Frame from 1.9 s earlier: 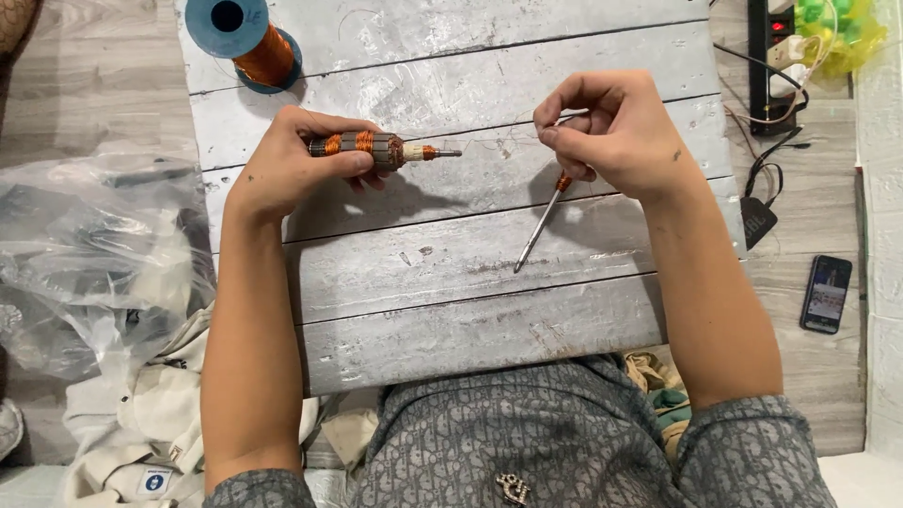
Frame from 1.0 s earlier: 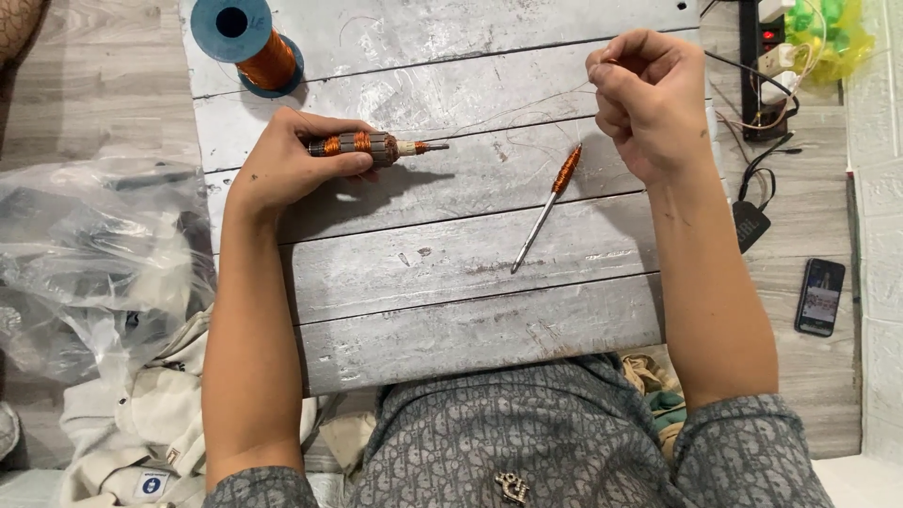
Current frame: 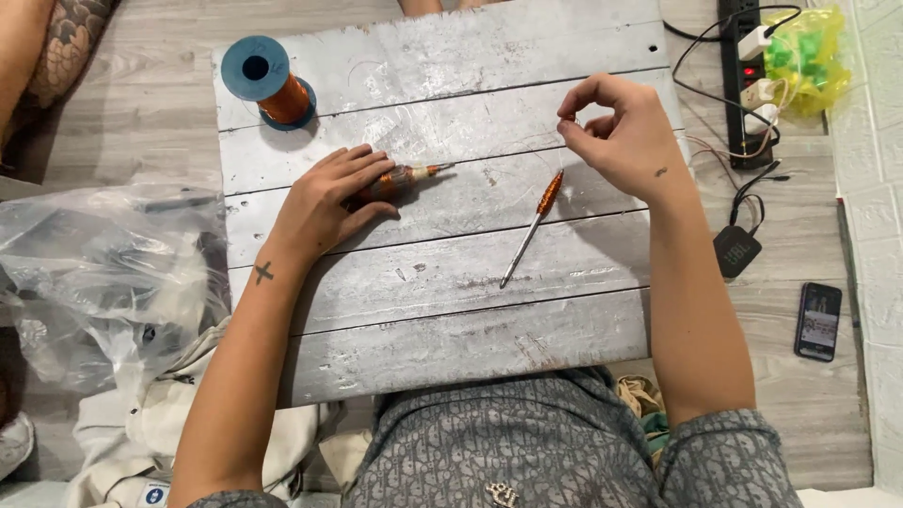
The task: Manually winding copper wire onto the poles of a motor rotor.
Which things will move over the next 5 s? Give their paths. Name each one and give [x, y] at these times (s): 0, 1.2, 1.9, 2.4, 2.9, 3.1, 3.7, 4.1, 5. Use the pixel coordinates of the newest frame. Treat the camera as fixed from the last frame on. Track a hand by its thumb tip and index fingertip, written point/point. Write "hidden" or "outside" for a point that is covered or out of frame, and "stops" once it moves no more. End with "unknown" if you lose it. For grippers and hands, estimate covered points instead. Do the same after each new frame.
thin copper wire strand: [515, 145] [521, 150] [528, 143] [524, 145] [521, 146] [519, 148] [519, 149] [521, 152] [521, 168]
left hand: [396, 214]/[392, 163] [451, 174]/[453, 137] [512, 161]/[515, 144] [509, 158]/[512, 147] [505, 157]/[508, 146] [505, 158]/[508, 147] [507, 166]/[511, 154] [509, 168]/[512, 153] [500, 156]/[519, 157]
right hand: [567, 134]/[567, 124] [556, 138]/[559, 123] [543, 137]/[549, 124] [538, 137]/[538, 131] [547, 154]/[534, 156] [551, 161]/[534, 162] [539, 169]/[533, 157] [531, 155]/[532, 149] [542, 191]/[535, 182]

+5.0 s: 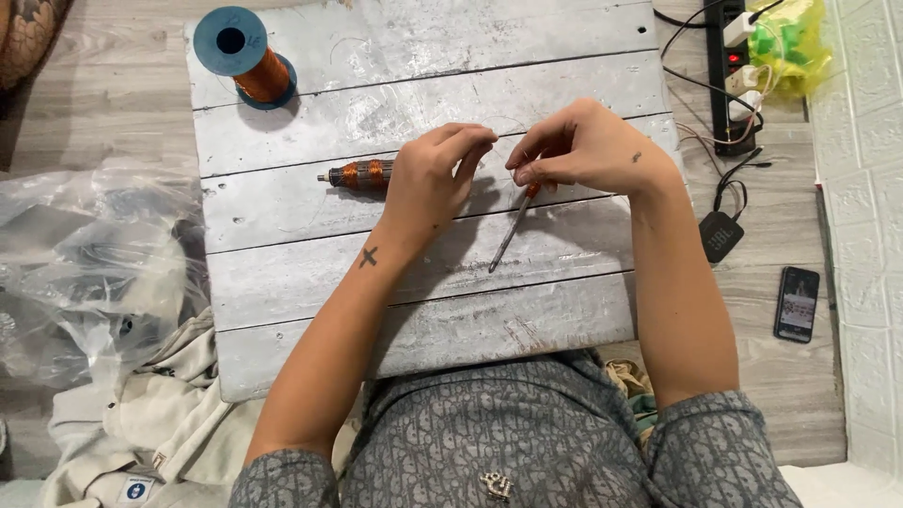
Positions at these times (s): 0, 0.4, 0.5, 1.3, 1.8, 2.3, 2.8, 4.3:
thin copper wire strand: [502, 152] [492, 160] [492, 160] [491, 161] [487, 162] [495, 152] [503, 139] [479, 140]
left hand: [481, 140]/[500, 141] [420, 161]/[456, 144] [432, 167]/[457, 145] [469, 180]/[476, 179] [478, 143]/[456, 141] [477, 175]/[491, 147] [486, 175]/[479, 151] [423, 197]/[416, 197]
right hand: [523, 176]/[516, 166] [525, 162]/[517, 157] [525, 158]/[518, 154] [514, 151]/[500, 156] [509, 164]/[492, 176] [518, 146]/[503, 162] [521, 136]/[523, 138] [527, 117]/[530, 110]

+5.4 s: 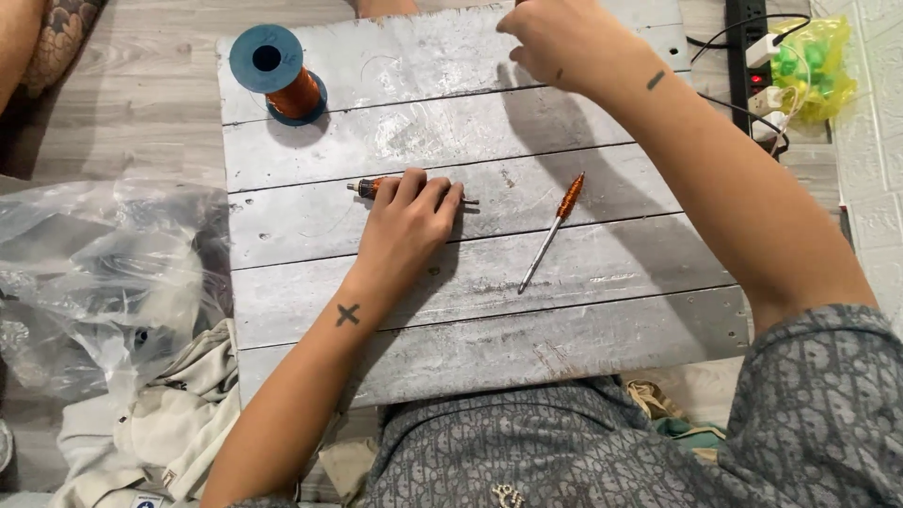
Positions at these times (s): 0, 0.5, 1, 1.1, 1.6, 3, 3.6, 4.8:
thin copper wire strand: [483, 113] [473, 187] [466, 186] [463, 180] [457, 179] [467, 210] [465, 180] [463, 200]
left hand: [444, 206]/[453, 180] [449, 186]/[459, 180] [450, 183]/[450, 186] [450, 182]/[448, 187] [447, 176]/[443, 188] [460, 186]/[445, 186] stops
right hand: [507, 47]/[500, 27] [495, 204]/[498, 194] [486, 185]/[487, 190] [480, 178]/[479, 182] [470, 175]/[481, 181] [479, 220]/[478, 217] [481, 176]/[478, 174] [491, 209]/[483, 203]

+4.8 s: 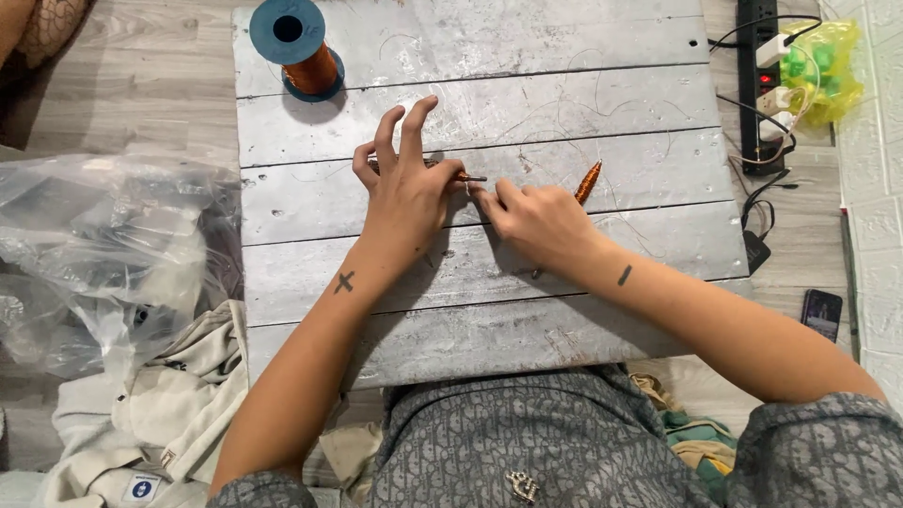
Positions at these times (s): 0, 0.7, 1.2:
thin copper wire strand: [470, 189] [494, 202] [559, 251]
right hand: [498, 199]/[489, 192] [539, 234]/[514, 214] [630, 322]/[624, 301]

